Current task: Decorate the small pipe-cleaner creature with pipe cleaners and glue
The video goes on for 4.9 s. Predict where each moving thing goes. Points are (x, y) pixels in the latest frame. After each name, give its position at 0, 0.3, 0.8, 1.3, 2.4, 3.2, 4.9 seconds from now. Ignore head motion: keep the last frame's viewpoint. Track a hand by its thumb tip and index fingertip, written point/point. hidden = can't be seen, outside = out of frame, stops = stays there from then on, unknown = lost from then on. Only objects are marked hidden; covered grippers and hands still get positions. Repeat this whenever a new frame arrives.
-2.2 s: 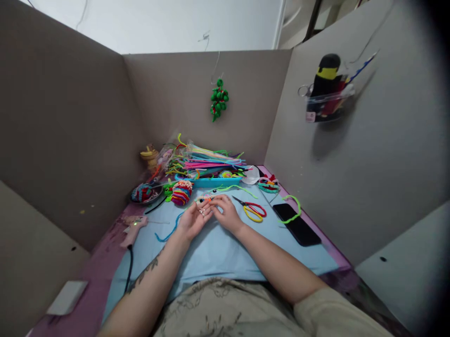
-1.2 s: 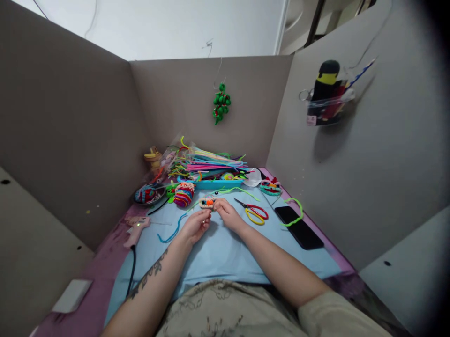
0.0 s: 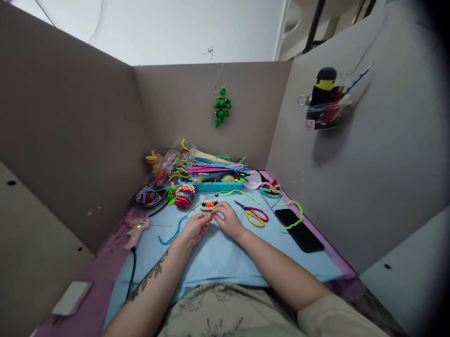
pink hot glue gun: (137, 229) (137, 229) (137, 229) (137, 229) (137, 229) (137, 229) (175, 219)
left hand: (213, 215)/(212, 217) (213, 214)/(213, 215) (213, 216)/(214, 214) (213, 215)/(213, 214) (200, 208)/(204, 209) (187, 212)/(185, 214) (186, 229)/(187, 217)
right hand: (214, 214)/(211, 215) (214, 215)/(212, 215) (215, 213)/(212, 214) (215, 213)/(212, 214) (223, 220)/(221, 221) (225, 225)/(223, 226) (224, 225)/(221, 226)

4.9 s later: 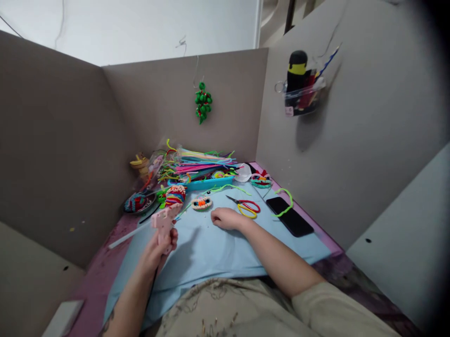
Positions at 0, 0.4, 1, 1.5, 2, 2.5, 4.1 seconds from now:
pink hot glue gun: (163, 224) (185, 223) hidden hidden (191, 227) stops
left hand: (175, 232)/(177, 219) (194, 235)/(191, 218) unknown
right hand: (216, 222)/(214, 223) (216, 222)/(215, 224) (211, 206)/(215, 208) (208, 211)/(209, 210) stops

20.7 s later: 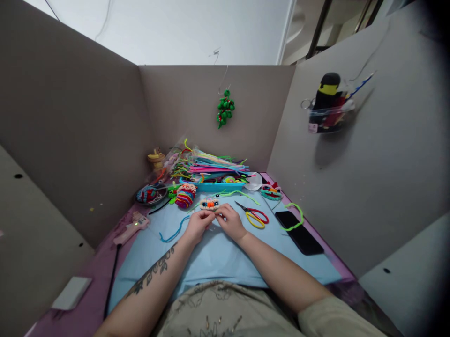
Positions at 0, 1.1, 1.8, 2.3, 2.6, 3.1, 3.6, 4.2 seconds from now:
left hand: (216, 215)/(216, 216) (214, 214)/(215, 215) (213, 215)/(214, 215) (211, 216)/(214, 216) (211, 216)/(214, 216) (203, 206)/(205, 208) stops

